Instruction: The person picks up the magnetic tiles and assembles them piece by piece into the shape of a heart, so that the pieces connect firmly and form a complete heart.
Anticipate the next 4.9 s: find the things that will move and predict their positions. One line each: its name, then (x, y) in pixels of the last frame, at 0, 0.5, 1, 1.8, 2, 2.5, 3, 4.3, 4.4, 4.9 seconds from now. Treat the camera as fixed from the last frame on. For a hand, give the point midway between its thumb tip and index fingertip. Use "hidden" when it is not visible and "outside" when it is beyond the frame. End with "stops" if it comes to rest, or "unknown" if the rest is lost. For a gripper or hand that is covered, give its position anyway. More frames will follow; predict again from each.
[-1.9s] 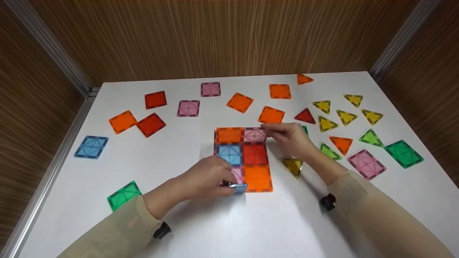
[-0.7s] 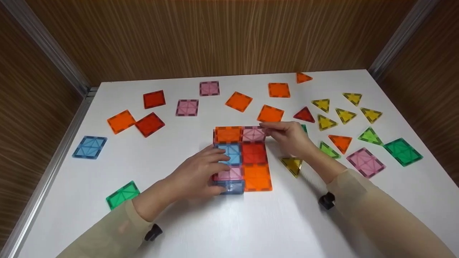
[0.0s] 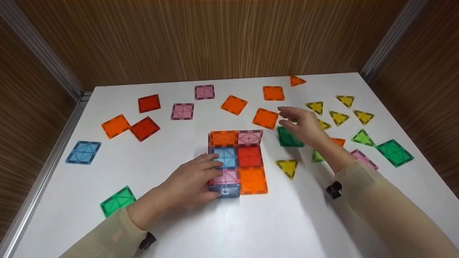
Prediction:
green square magnetic tile: (290, 137) (289, 136) (285, 134) (265, 146) stops
orange square magnetic tile: (265, 118) (265, 118) (265, 118) (265, 118) (265, 118) (265, 118) (265, 118) (285, 131) (286, 130) (296, 146)
right hand: (281, 115) (287, 135) (283, 133) (267, 143) (269, 140) (275, 117) (268, 115) (285, 121) (289, 121) (305, 139)

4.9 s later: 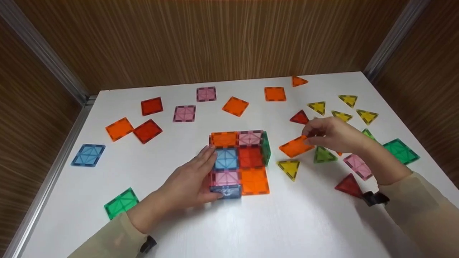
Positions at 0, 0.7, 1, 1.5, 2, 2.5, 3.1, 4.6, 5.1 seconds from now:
orange square magnetic tile: (297, 146) (266, 185) (259, 194) (257, 190) stops
orange square magnetic tile: (235, 106) (235, 106) (235, 106) (235, 106) (235, 106) (235, 106) (235, 106) (259, 119) (270, 127)
right hand: (306, 139) (283, 181) (276, 190) (273, 188) (281, 181) (300, 135) (261, 109) (264, 120) (273, 128)

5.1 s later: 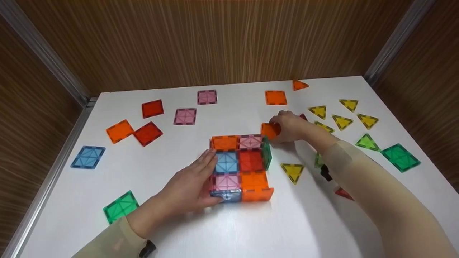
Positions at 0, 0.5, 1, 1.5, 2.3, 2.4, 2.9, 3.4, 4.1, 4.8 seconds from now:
orange square magnetic tile: (271, 130) (285, 138) (281, 172) (276, 175) (272, 177) stops
right hand: (274, 132) (287, 136) (284, 169) (279, 174) (274, 169) stops

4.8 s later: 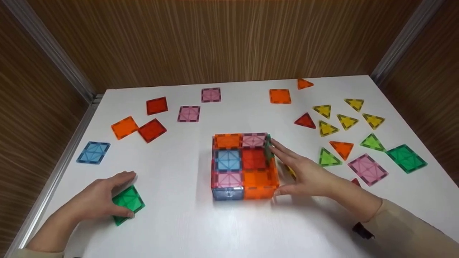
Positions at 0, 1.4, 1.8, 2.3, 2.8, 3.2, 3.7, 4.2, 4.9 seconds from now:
green square magnetic tile: (128, 204) (132, 187) (168, 158) (218, 145) (228, 145) stops
left hand: (142, 191) (144, 183) (179, 155) (227, 142) (238, 142) (237, 143) (233, 142) (186, 123) (99, 137)

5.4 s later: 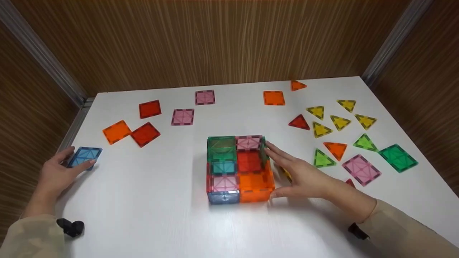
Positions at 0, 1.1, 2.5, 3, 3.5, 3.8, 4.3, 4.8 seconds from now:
blue square magnetic tile: (85, 158) (94, 158) (247, 139) (254, 147) stops
left hand: (86, 151) (99, 152) (255, 136) (261, 143) (259, 145) (254, 146) stops
right hand: (270, 170) (270, 173) (273, 179) stops

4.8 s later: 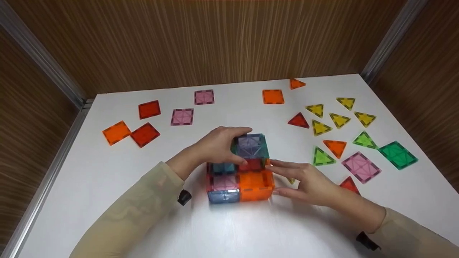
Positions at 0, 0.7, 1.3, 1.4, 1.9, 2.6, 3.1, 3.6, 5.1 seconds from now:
red square magnetic tile: (145, 135) (145, 134) (145, 134) (145, 134) (153, 138) (170, 146) (210, 170) (222, 176) (222, 176)
left hand: (255, 145) (186, 115) (150, 131) (150, 132) (157, 138) (175, 144) (215, 170) (226, 177) (222, 173)

